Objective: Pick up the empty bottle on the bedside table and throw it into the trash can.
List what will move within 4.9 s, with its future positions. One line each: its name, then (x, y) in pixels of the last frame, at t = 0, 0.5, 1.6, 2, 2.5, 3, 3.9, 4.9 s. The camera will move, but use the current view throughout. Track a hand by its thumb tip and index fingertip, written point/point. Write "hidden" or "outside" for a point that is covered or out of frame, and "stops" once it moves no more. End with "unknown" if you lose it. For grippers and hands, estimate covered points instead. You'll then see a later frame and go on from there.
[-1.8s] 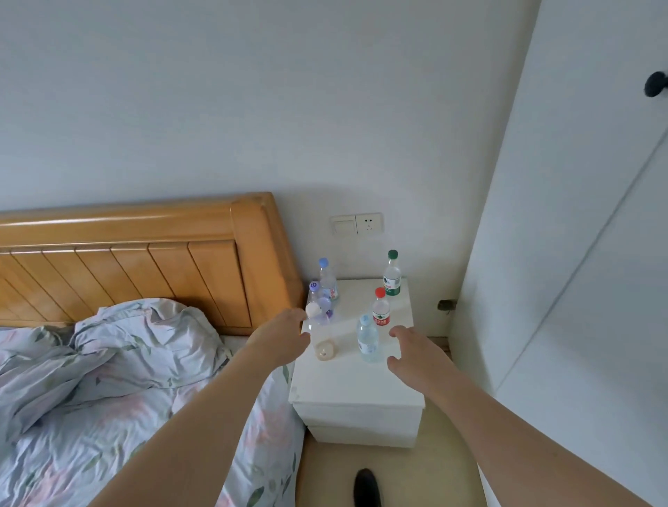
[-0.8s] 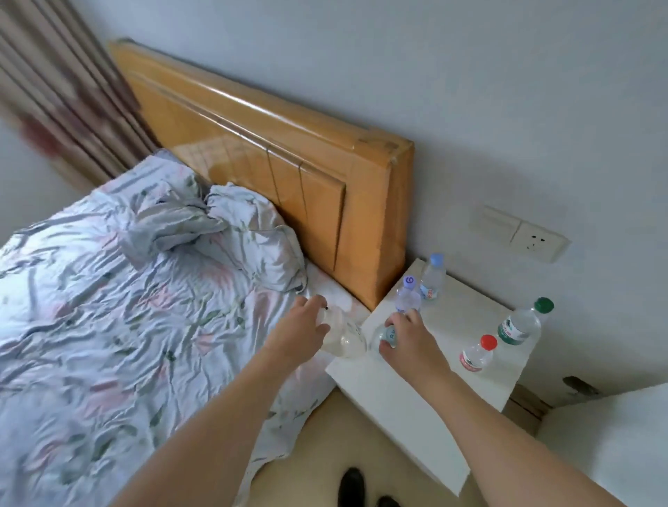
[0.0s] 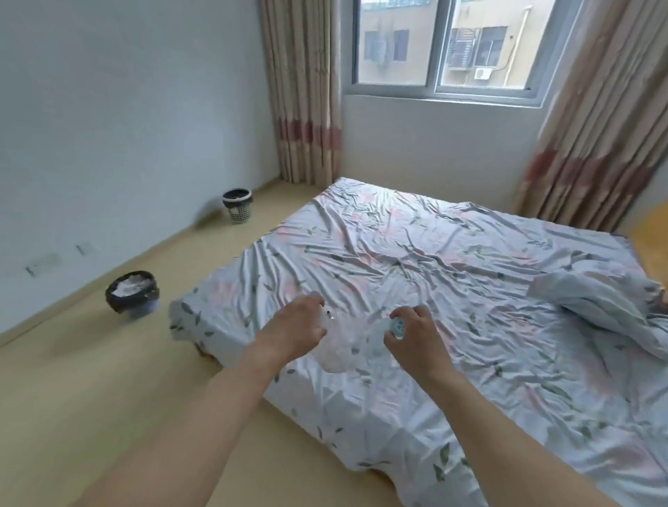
clear beige-tinted bottle with white cap: (334, 344) (133, 292) (79, 168) (103, 148) (151, 129) (180, 130) (219, 166) (224, 187)
pale blue bottle with light blue cap: (380, 337) (196, 275) (114, 171) (130, 151) (175, 133) (196, 130) (230, 168) (235, 191)
left hand: (326, 324)/(323, 302) (120, 272)/(122, 260) (71, 158)/(71, 153) (93, 140)/(96, 136) (145, 123)/(147, 120) (176, 125)/(177, 124) (217, 166)/(219, 165) (221, 187)/(224, 187)
right hand: (389, 333)/(391, 318) (197, 265)/(200, 254) (116, 165)/(118, 160) (131, 147)/(134, 143) (176, 130)/(179, 128) (198, 129)/(200, 127) (231, 167)/(232, 168) (236, 191)/(236, 191)

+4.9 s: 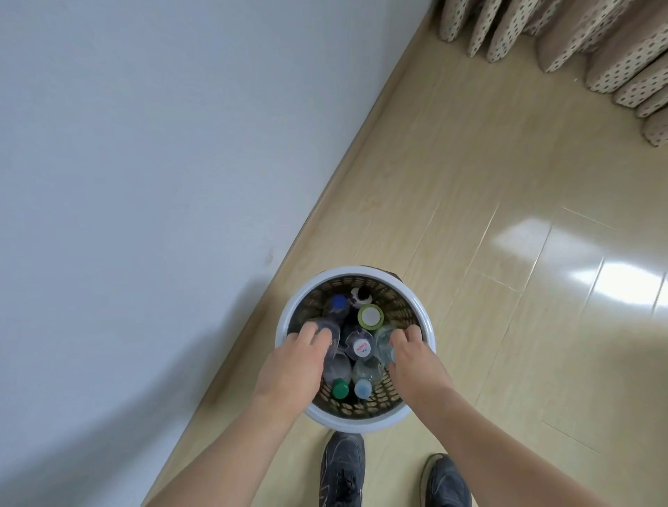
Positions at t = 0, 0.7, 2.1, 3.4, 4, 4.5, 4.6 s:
clear beige-tinted bottle with white cap: (325, 335) (346, 367) hidden hidden hidden hidden hidden
pale blue bottle with light blue cap: (386, 343) (410, 368) hidden hidden hidden hidden hidden
left hand: (316, 355)/(325, 331) (342, 383)/(336, 346) unknown
right hand: (396, 359)/(394, 346) (448, 397)/(442, 342) unknown

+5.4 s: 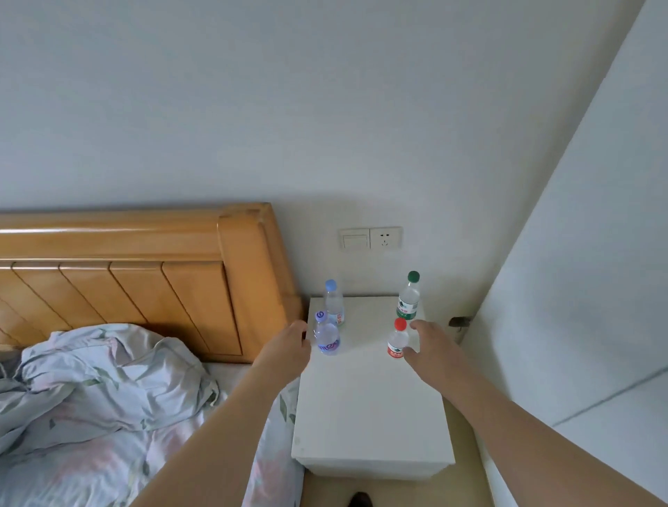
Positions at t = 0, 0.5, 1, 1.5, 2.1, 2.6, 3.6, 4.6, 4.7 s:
bottle with purple cap and purple label: (326, 333) (331, 334) (308, 350) outside hidden hidden hidden hidden hidden
bottle with red cap and red label: (398, 340) (389, 337) (358, 340) outside hidden hidden hidden hidden hidden
left hand: (303, 339)/(306, 332) (326, 318)/(324, 311) (298, 334)/(294, 332) outside unknown
right hand: (407, 345)/(409, 322) (385, 322)/(388, 315) (355, 329)/(358, 318) outside unknown

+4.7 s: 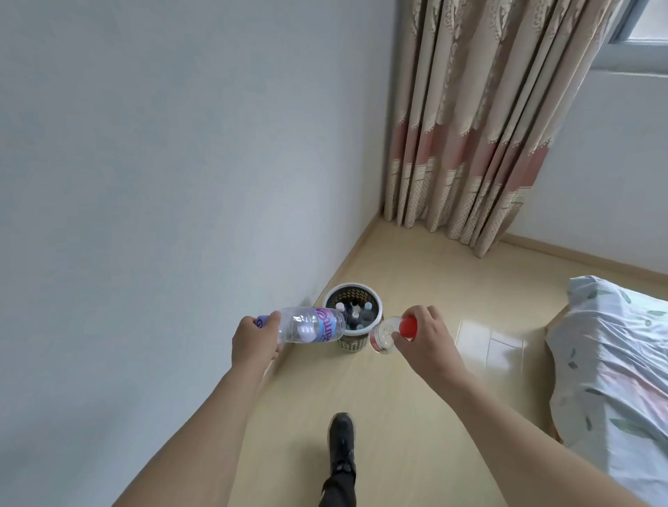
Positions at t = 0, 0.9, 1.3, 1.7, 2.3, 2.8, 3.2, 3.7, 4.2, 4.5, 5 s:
bottle with purple cap and purple label: (305, 325) (336, 289) (337, 296) stops
bottle with red cap and red label: (389, 333) (358, 290) (363, 301) stops
left hand: (276, 313)/(271, 327) (329, 283)/(325, 287) (334, 273)/(327, 274) (377, 216)/(379, 213) (577, 279)/(595, 273) unknown
right hand: (396, 334)/(402, 321) (361, 283)/(362, 279) (365, 276)/(368, 269) (396, 232)/(403, 221) (610, 339)/(665, 335) unknown

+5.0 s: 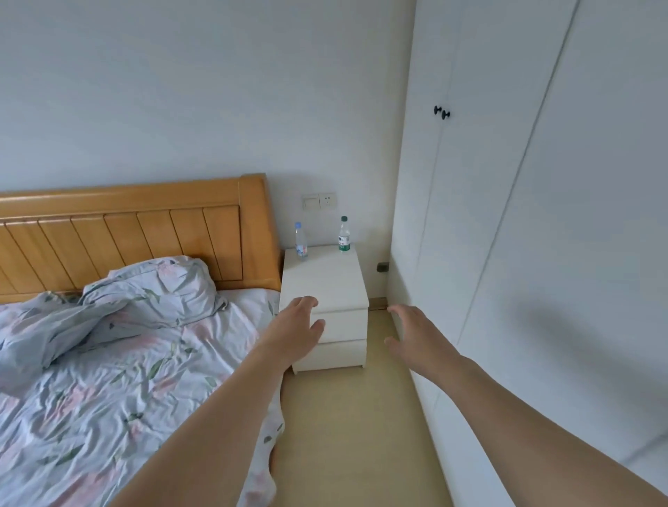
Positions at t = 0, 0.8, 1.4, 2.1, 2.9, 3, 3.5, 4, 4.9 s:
bottle with blue cap and blue-red label: (301, 240) (301, 240) (303, 248) (263, 245) outside outside hidden hidden hidden
bottle with green cap and green label: (344, 234) (344, 234) (343, 237) (289, 224) (107, 492) outside hidden hidden hidden
left hand: (322, 318)/(316, 301) (301, 205)/(297, 202) (302, 225)/(300, 222) (262, 214)/(255, 216) outside outside unknown
right hand: (389, 338)/(389, 307) (348, 205)/(349, 197) (340, 220)/(342, 218) (289, 209)/(290, 205) (107, 455)/(81, 456) outside unknown

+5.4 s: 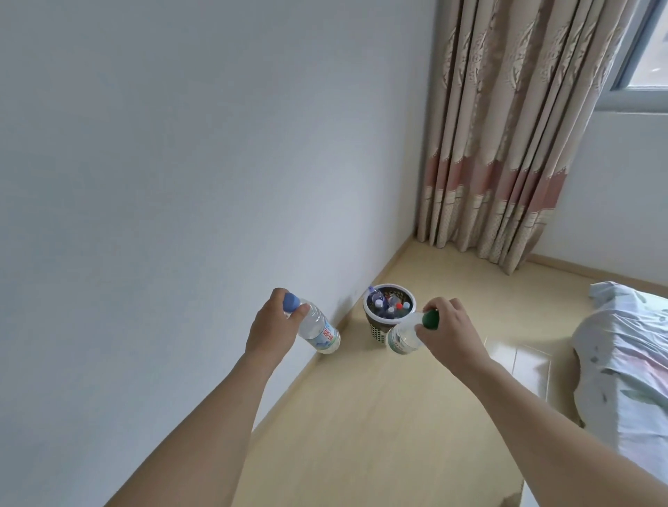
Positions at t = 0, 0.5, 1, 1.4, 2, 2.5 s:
bottle with blue cap and blue-red label: (314, 325) (351, 251) (376, 251) (387, 293) (385, 297) (382, 299)
bottle with green cap and green label: (410, 332) (406, 242) (404, 238) (402, 278) (392, 287) (391, 288)
left hand: (304, 302)/(293, 300) (344, 239)/(338, 240) (369, 247)/(365, 248) (379, 289)/(374, 291) (380, 292)/(367, 293) (377, 293)/(363, 294)
right hand: (420, 327)/(424, 313) (412, 244)/(417, 237) (411, 244)/(414, 240) (409, 287)/(412, 284) (400, 296)/(399, 289) (397, 296)/(398, 289)

